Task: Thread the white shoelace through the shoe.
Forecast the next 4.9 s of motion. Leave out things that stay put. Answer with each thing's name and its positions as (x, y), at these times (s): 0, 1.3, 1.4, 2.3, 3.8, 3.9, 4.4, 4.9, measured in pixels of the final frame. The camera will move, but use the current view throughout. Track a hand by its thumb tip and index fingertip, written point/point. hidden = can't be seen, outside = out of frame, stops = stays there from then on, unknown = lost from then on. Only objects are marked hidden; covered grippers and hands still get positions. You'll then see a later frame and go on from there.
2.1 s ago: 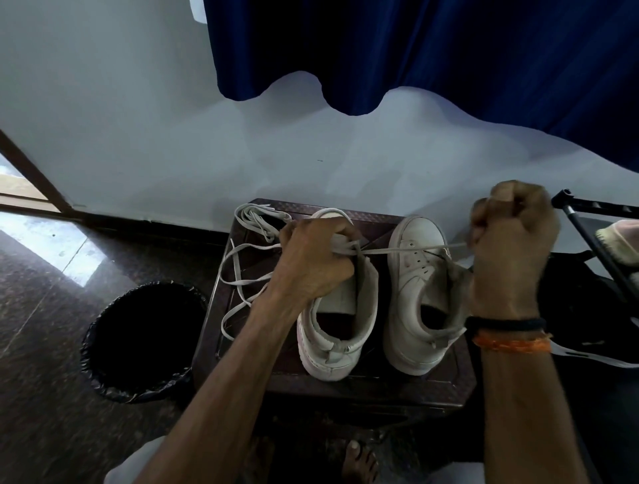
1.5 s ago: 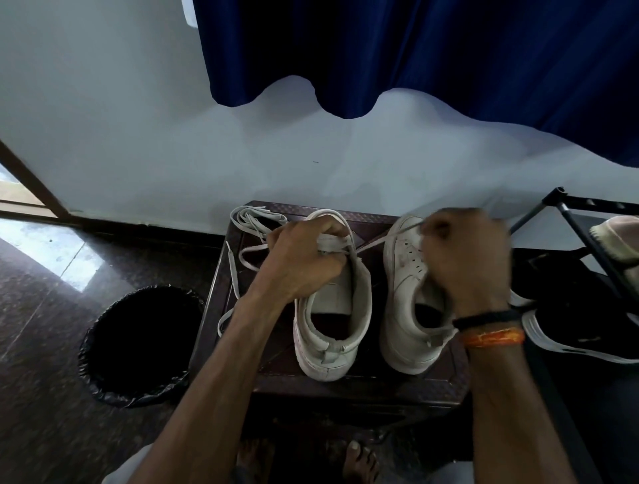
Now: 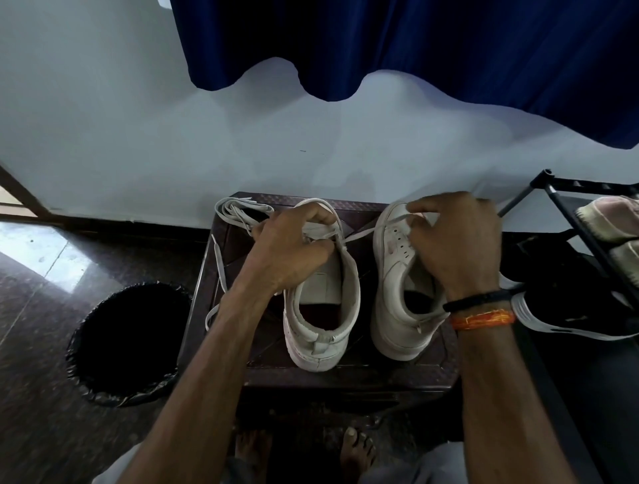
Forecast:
white shoelace: (359, 234) (312, 232) (327, 225) (318, 217) (299, 241) (299, 243) (291, 246) (289, 242)
left hand: (329, 244)/(343, 225) (362, 231)/(359, 218) (364, 232)/(361, 223) (321, 203)/(320, 210) (290, 244)/(295, 249) (281, 256)/(290, 252) (262, 243)/(271, 248) (273, 227)/(272, 224)
right hand: (418, 217)/(405, 202) (358, 182)/(362, 170) (355, 178)/(363, 171) (328, 214)/(326, 207) (311, 246)/(303, 246) (311, 246)/(300, 243) (306, 243)/(306, 233) (319, 258)/(302, 248)

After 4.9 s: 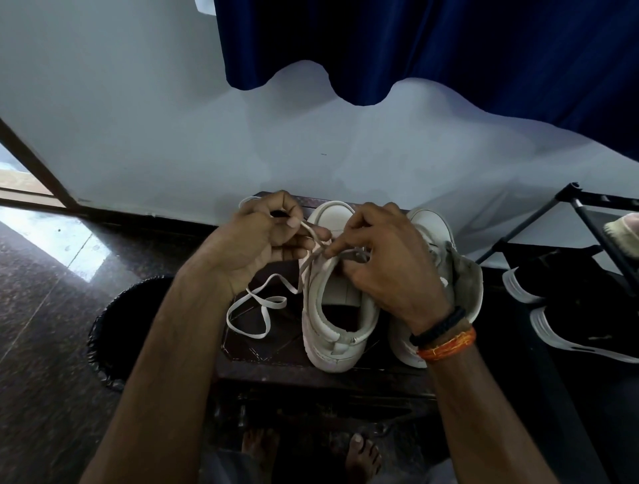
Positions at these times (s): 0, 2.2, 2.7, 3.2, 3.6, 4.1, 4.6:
white shoelace: (313, 242) (309, 266) (296, 268) (284, 270) (325, 248) (298, 269) (305, 273)
left hand: (298, 227)/(298, 224) (312, 282)/(294, 297) unknown
right hand: (341, 260)/(325, 249) (352, 264)/(339, 255) (354, 267)/(341, 257) (351, 259)/(352, 253) (311, 270)/(324, 277) (319, 267)/(335, 277) (355, 264)/(352, 261)

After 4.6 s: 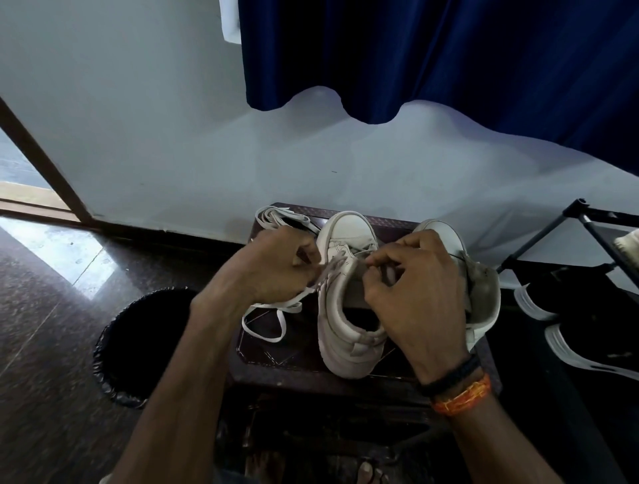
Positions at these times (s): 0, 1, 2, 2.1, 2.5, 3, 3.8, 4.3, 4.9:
white shoelace: (321, 276) (324, 235) (326, 271) (331, 266) (350, 233) (355, 247) (374, 255) (375, 255) (379, 253)
white sneaker: (349, 296) (357, 300) (357, 300) (357, 300) (357, 300) (357, 300) (360, 298) stops
left hand: (329, 264)/(321, 267) (346, 189)/(359, 197) (270, 206)/(261, 220) (318, 192)/(311, 194) (326, 214)/(329, 238) (345, 232)/(347, 207) (367, 252)/(373, 254) (368, 258)/(372, 260) (371, 258)/(376, 255)
right hand: (372, 268)/(368, 265) (312, 249)/(314, 246) (438, 195)/(428, 233) (394, 206)/(390, 242) (393, 227)/(388, 254) (395, 230)/(384, 226) (390, 259)/(382, 267) (398, 258)/(385, 265) (389, 252)/(382, 254)

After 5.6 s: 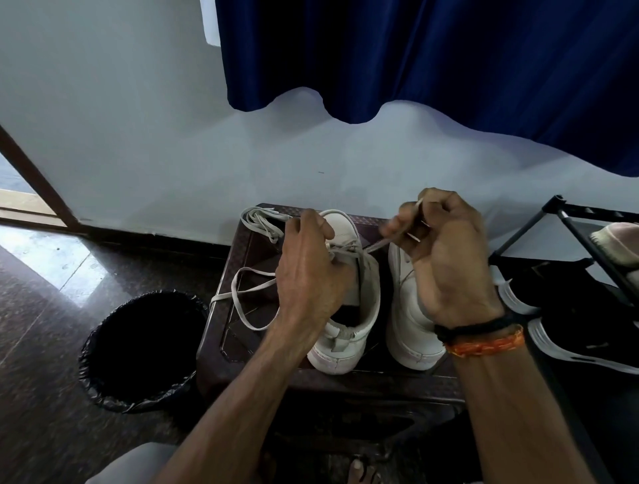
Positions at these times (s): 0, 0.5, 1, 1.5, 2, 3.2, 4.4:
white shoelace: (367, 250) (351, 252) (364, 251) (366, 252) (372, 250) (358, 249) (358, 238)
left hand: (331, 262)/(330, 232) (332, 259)/(330, 234) (333, 258)/(329, 233) (338, 257)/(329, 233) (333, 258)/(321, 230) (336, 262)/(328, 238) (389, 255)/(390, 242)
right hand: (426, 206)/(418, 203) (367, 257)/(360, 258) (394, 247)/(376, 220) (430, 237)/(417, 218) (454, 231)/(446, 225) (378, 244)/(378, 245) (428, 186)/(376, 154)

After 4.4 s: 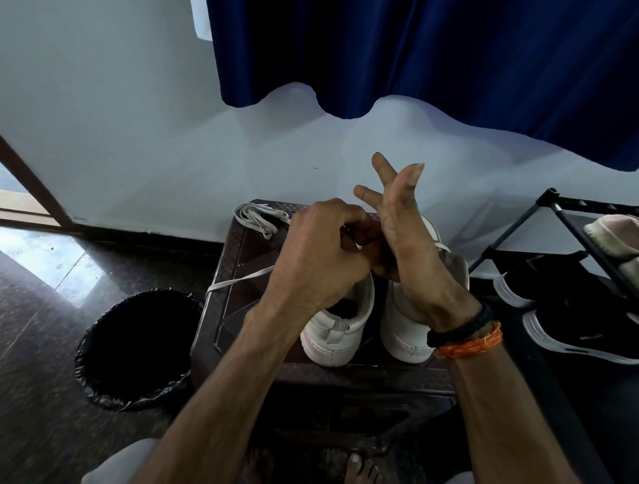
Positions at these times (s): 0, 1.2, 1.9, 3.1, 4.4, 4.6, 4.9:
white shoelace: (349, 232) (331, 250) (322, 244) (318, 243) (294, 232) (279, 220) (309, 251)
left hand: (381, 248)/(382, 235) (327, 260)/(323, 255) (315, 262)/(318, 253) (287, 243)/(303, 249) (214, 168)/(219, 188) (210, 158)/(213, 174) (316, 261)/(298, 264)
right hand: (418, 177)/(368, 147) (344, 252)/(341, 252) (332, 251)/(328, 245) (348, 254)/(353, 222) (358, 250)/(385, 231) (354, 250)/(379, 230) (355, 251)/(383, 242)

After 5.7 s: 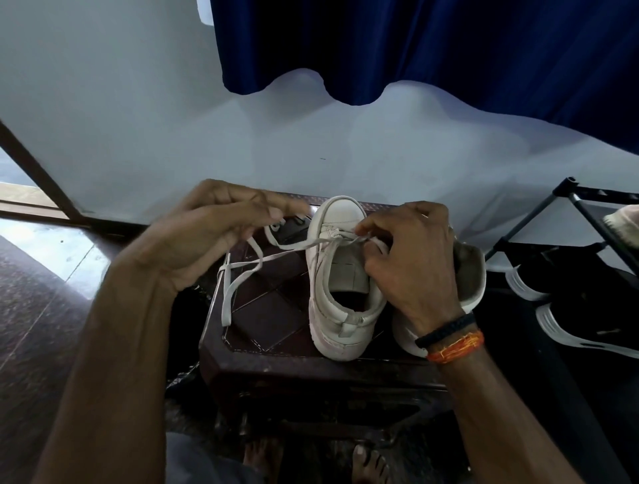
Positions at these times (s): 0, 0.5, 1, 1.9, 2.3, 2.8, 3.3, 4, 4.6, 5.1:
white shoelace: (285, 250) (298, 253) (294, 250) (272, 258) (288, 253) (290, 231) (306, 252) (357, 229) (362, 230) (370, 247)
left hand: (283, 222)/(268, 247) (297, 243)/(284, 259) (307, 226)/(311, 213) (255, 144)/(265, 179) (320, 182)/(312, 206) (245, 173)/(226, 189) (302, 228)/(306, 192) (356, 221)/(362, 207) (363, 229)/(364, 232) (360, 251)/(366, 254)
right hand: (372, 242)/(361, 229) (372, 244)/(366, 232) (359, 241)/(363, 225) (379, 210)/(364, 171) (357, 202)/(350, 191) (397, 202)/(409, 222) (371, 216)/(370, 220) (375, 221)/(373, 222) (373, 242)/(371, 244) (391, 245)/(381, 244)

